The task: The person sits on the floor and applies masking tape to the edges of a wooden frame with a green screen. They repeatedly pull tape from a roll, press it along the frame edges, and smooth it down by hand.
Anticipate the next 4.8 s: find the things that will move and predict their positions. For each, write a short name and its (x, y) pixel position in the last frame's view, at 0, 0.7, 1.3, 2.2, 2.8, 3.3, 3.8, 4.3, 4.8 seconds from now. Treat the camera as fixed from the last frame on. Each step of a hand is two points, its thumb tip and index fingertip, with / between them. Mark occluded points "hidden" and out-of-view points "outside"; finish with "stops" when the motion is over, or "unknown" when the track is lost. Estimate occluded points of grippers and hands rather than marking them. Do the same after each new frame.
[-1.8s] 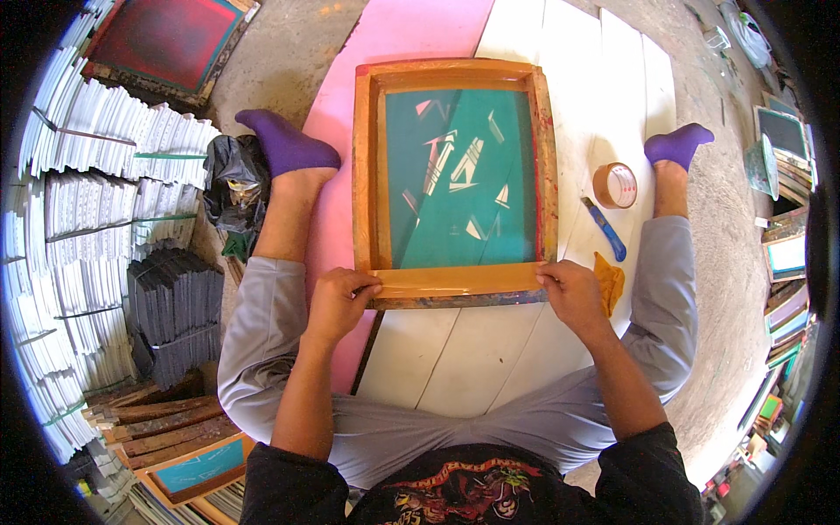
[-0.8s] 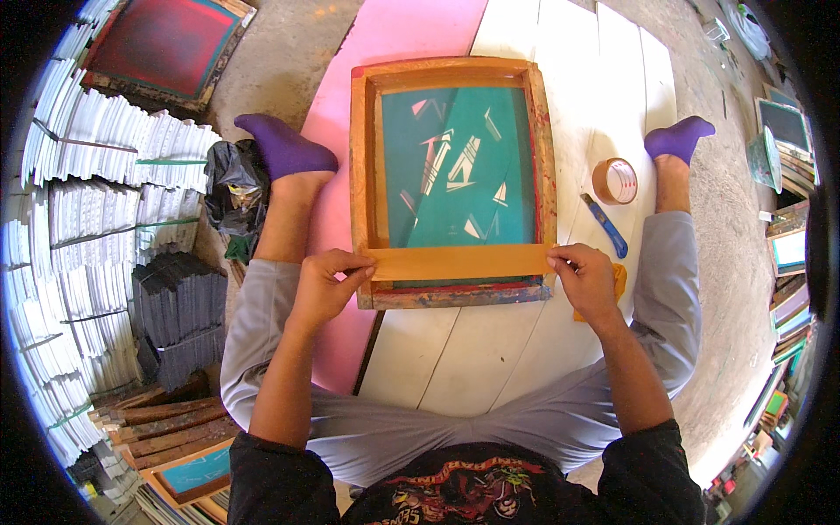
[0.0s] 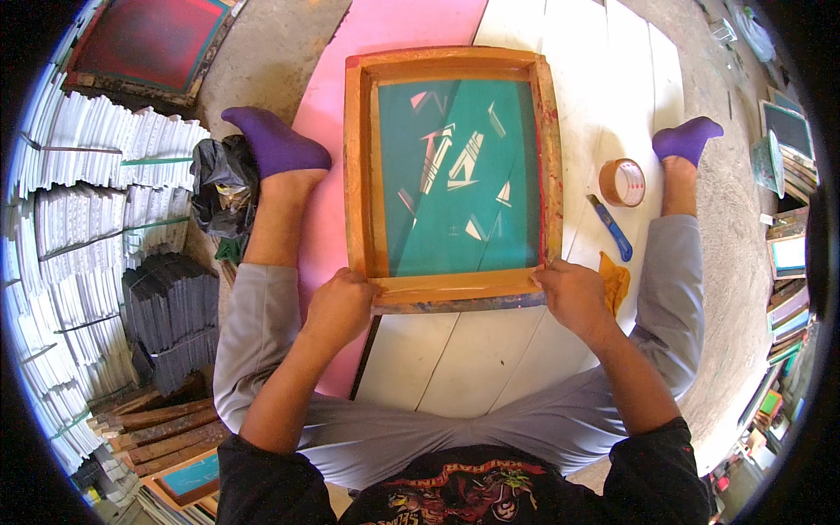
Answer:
left hand: (364, 299)/(372, 294) (373, 298)/(373, 296) (377, 296)/(374, 297) (375, 295)/(374, 294) (377, 293)/(376, 292) (379, 292)/(378, 292) (380, 289)/(379, 288) (385, 283)/(382, 281) (382, 268)/(382, 269)

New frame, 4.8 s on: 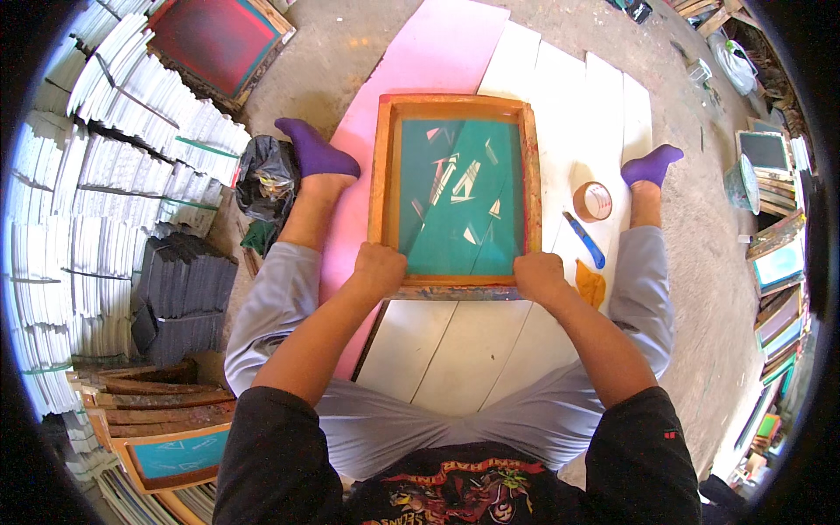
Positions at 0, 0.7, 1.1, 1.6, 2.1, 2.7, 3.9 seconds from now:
left hand: (390, 270)/(389, 272) (431, 306)/(426, 276) (421, 303)/(423, 280) (408, 299)/(405, 278) (430, 306)/(426, 281) (489, 309)/(492, 280) (480, 300)/(487, 285)
right hand: (524, 277)/(525, 275) (499, 303)/(495, 278) (505, 299)/(501, 280) (515, 297)/(517, 278) (518, 265)/(523, 257) (525, 267)/(525, 263) (516, 259)/(517, 249)

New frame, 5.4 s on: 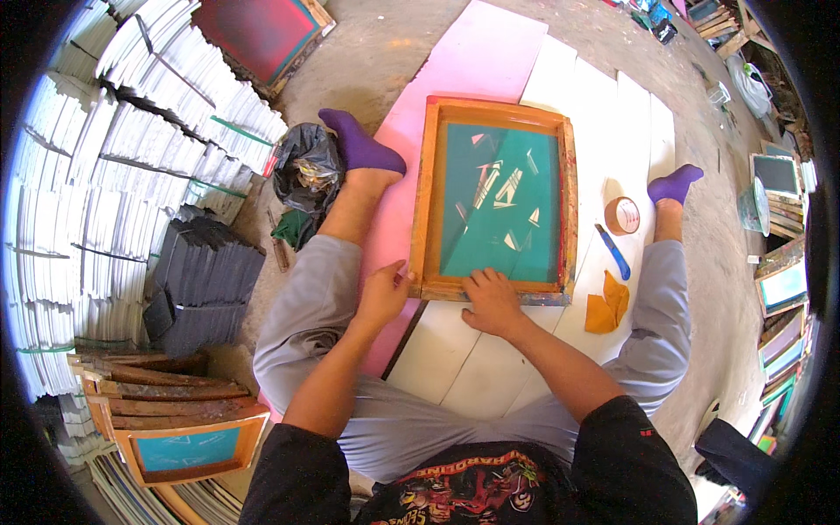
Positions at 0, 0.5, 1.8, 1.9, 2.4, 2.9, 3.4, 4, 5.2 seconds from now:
left hand: (412, 278)/(403, 265) (419, 281)/(417, 265) (418, 279)/(408, 257) (422, 279)/(412, 255) (443, 294)/(446, 278) (452, 299)/(449, 283) (470, 303)/(471, 285) (472, 303)/(471, 282) (452, 303)/(447, 283)
right hand: (467, 313)/(469, 287) (430, 306)/(437, 280) (433, 304)/(439, 280) (452, 306)/(459, 282) (534, 306)/(538, 285) (532, 305)/(537, 289) (513, 313)/(524, 290) (547, 276)/(548, 271) (549, 300)/(548, 283)

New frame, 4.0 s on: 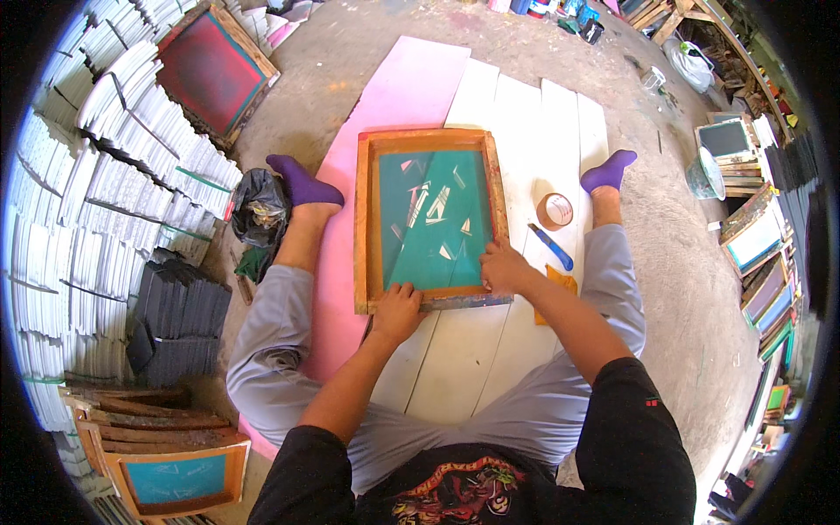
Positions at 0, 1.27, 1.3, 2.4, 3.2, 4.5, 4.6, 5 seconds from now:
roll of brown tape: (555, 211) (555, 211) (555, 211) (555, 211) (555, 211) (455, 254) (454, 256) (451, 261)
left hand: (421, 316)/(417, 297) (402, 318)/(395, 300) (400, 319)/(394, 301) (369, 297)/(359, 285) (404, 318)/(398, 300) (454, 236)/(457, 228) (455, 239)/(454, 229) (450, 243)/(450, 237)
right hand: (490, 281)/(491, 277) (495, 303)/(492, 287) (494, 303)/(491, 287) (393, 331)/(392, 307) (482, 309)/(483, 297) (499, 283)/(498, 256) (491, 280)/(491, 255) (485, 282)/(487, 266)

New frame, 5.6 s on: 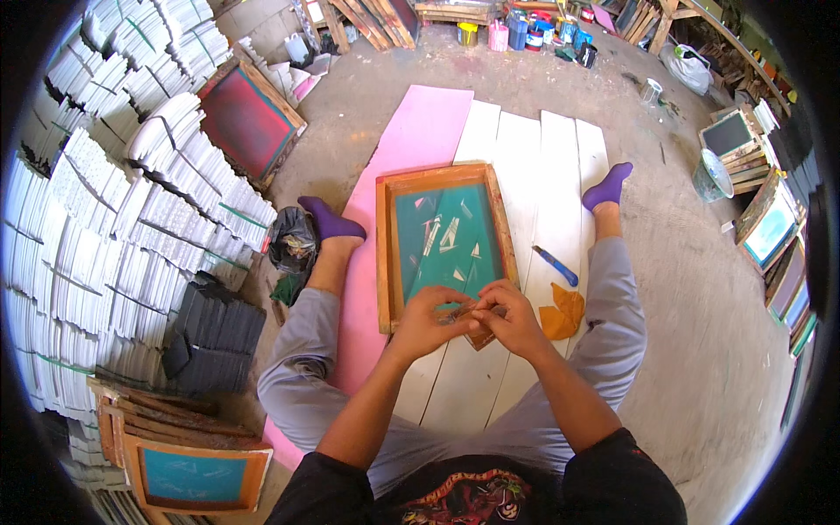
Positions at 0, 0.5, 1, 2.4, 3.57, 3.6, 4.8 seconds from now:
roll of brown tape: (476, 325) (481, 347) (481, 343) (556, 304) stops
left hand: (468, 312)/(463, 294) (463, 337)/(460, 331) (452, 340)/(449, 343) (401, 334)/(398, 340) (396, 329)/(390, 336) stops
right hand: (477, 316)/(481, 306) (471, 365)/(483, 332) (475, 360)/(477, 329) (541, 307)/(551, 299) (532, 309)/(546, 305) (532, 308)/(546, 305) (504, 333)/(518, 295)

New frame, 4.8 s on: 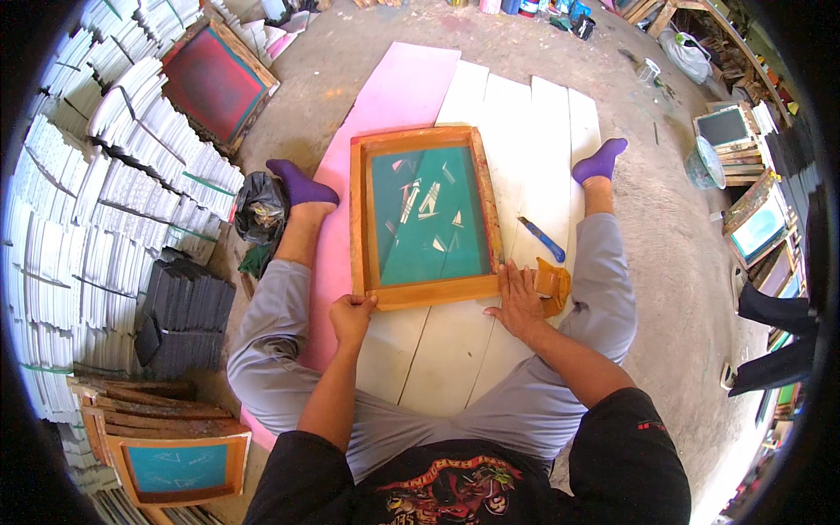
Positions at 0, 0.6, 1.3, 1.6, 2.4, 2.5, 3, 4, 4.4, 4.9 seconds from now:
roll of brown tape: (546, 282) (546, 282) (546, 282) (546, 282) (546, 282) (546, 282) (546, 282) (546, 214) stops
blue utility knife: (543, 239) (540, 236) (507, 294) (506, 293) (502, 300) (504, 302) (516, 303) (551, 223) (531, 252) (534, 245)
right hand: (484, 308)/(500, 267) (539, 244)/(548, 235) (506, 306)/(513, 285) (505, 305)/(512, 284) (504, 312)/(510, 293) (503, 313)/(510, 295) (516, 314)/(523, 295) (539, 228)/(550, 219) (522, 256)/(525, 228) (483, 279)/(485, 272)

